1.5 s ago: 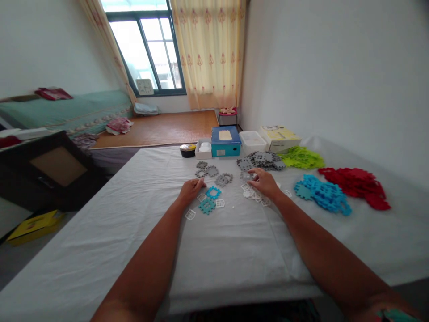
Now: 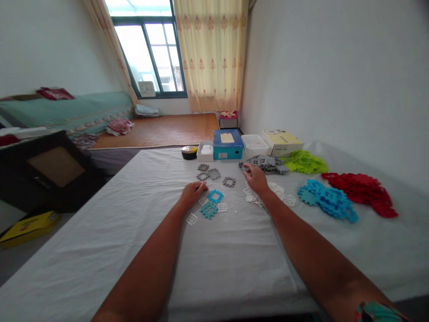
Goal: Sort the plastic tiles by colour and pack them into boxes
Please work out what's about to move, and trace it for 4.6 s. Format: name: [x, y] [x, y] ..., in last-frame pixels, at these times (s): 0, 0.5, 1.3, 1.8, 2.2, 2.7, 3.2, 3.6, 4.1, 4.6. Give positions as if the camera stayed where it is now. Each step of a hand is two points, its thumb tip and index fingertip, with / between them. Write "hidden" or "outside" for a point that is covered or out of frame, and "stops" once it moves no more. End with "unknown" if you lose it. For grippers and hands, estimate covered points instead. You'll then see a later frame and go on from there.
blue square frame tile: [215, 197] [215, 197] [215, 197] [220, 192] [271, 179] hidden hidden hidden hidden hidden
white plastic window tile: [222, 207] [222, 207] [222, 207] [222, 207] [222, 207] [222, 207] [224, 206] [250, 186] hidden hidden
turquoise square tile: [209, 210] [209, 210] [209, 210] [209, 210] [209, 210] [209, 210] [209, 210] [209, 210] [214, 209] [313, 197]
right hand: [244, 174]/[242, 167] [230, 189]/[228, 187] [221, 195]/[217, 186] [220, 194]/[218, 187] [272, 178]/[273, 173] [279, 186]/[276, 181] [222, 212]/[221, 205] [243, 185]/[242, 183] [215, 220]/[212, 211] [313, 203]/[310, 191]

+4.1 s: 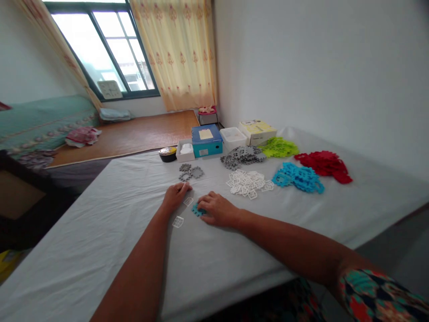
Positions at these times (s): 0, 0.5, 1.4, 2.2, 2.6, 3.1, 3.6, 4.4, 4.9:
turquoise square tile: [199, 208] [286, 178] hidden hidden hidden hidden hidden hidden hidden
white plastic window tile: [188, 200] [188, 200] [188, 200] [217, 184] hidden hidden hidden hidden hidden
white plastic window tile: [178, 222] [178, 222] [178, 222] [178, 222] [178, 222] [178, 226] [224, 178] hidden hidden
grey plastic tile: [196, 172] [196, 172] [196, 172] [196, 172] [196, 172] [196, 172] [196, 172] [195, 173] [223, 155]
right hand: [201, 219]/[197, 211] [287, 184]/[284, 173] [228, 206]/[222, 201] [214, 181]/[217, 183] [216, 177]/[218, 177] [182, 233]/[182, 227] [222, 176]/[222, 179] [198, 180]/[199, 177] [222, 157]/[223, 156]

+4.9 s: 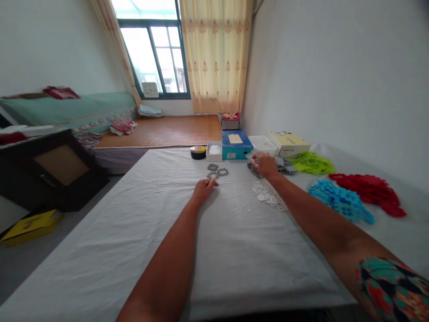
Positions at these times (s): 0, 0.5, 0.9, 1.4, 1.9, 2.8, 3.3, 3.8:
grey square frame tile: [223, 172] [222, 173] [233, 168] hidden hidden hidden hidden hidden
grey plastic tile: [212, 166] [212, 166] [212, 166] [212, 166] [212, 166] [212, 166] [216, 173] [262, 159]
right hand: [252, 162]/[252, 161] [228, 177]/[226, 173] [235, 172]/[236, 170] [243, 169]/[241, 166] [220, 183]/[221, 180] [218, 176]/[216, 169] [214, 175]/[214, 169] [258, 160]/[259, 159]

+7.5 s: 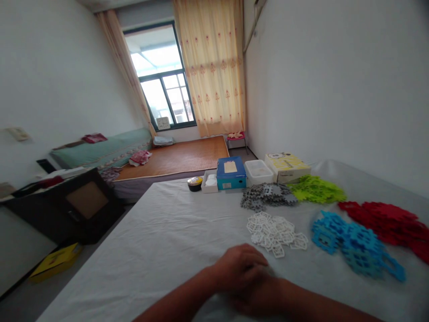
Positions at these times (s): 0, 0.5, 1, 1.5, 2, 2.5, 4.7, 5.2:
small white cardboard box: [210, 182] [211, 182] [217, 217] [230, 246] [232, 258] [229, 249] [250, 265] [250, 265]
white plastic box insert: [210, 180] [211, 179] [216, 214] [229, 243] [226, 237] [197, 223] [195, 243] [195, 243]
bunch of red plastic tiles: [385, 217] [385, 217] [385, 217] [385, 217] [385, 217] [385, 217] [387, 217] [293, 206]
left hand: [258, 267]/[268, 266] [206, 195]/[209, 186] [214, 231]/[215, 234] [230, 270]/[229, 247] [229, 253]/[228, 233] [195, 230]/[192, 216] [229, 238]/[232, 230] [230, 239]/[233, 230]

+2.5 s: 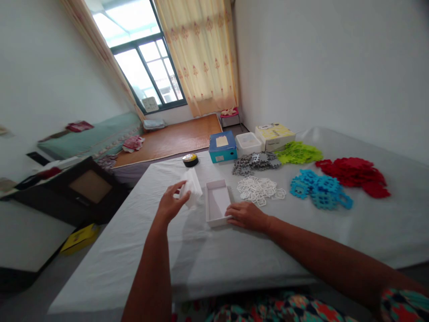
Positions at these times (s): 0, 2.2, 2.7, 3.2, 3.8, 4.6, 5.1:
small white cardboard box: [219, 203] [235, 212] stops
white plastic box insert: [191, 188] [192, 205] stops
bunch of red plastic tiles: [350, 171] [349, 169] [269, 163] [229, 201] [236, 216] stops
left hand: [189, 193]/[186, 183] [219, 197]/[222, 191] [220, 198]/[223, 192] [220, 201]/[218, 188] [223, 200]/[229, 200] [220, 197]/[224, 196] [220, 198]/[223, 197]
right hand: [228, 221]/[228, 217] [352, 168]/[345, 157] [266, 170]/[258, 152] [234, 215]/[219, 188] [237, 201]/[233, 199] [320, 172]/[323, 156] unknown

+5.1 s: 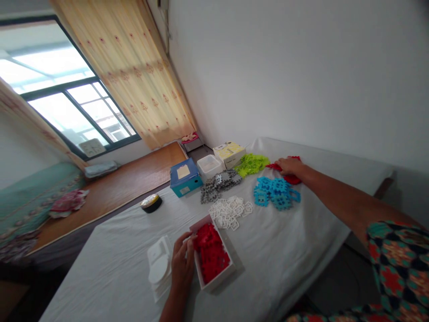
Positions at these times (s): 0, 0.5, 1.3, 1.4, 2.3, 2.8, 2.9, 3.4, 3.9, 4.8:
small white cardboard box: [212, 253] [211, 252] [212, 257] [212, 258] [208, 261] stops
bunch of red plastic tiles: hidden hidden [192, 267] [191, 265] [196, 262] [199, 261] [201, 260] [195, 255] [195, 257] [200, 262]
left hand: [191, 243]/[197, 239] [191, 243]/[197, 238] [184, 244]/[192, 235] [187, 243]/[194, 235] [193, 245]/[197, 231] [200, 247]/[202, 236] [204, 248]/[205, 235] [198, 248]/[203, 238] [194, 253]/[201, 250] [210, 258]/[213, 246]

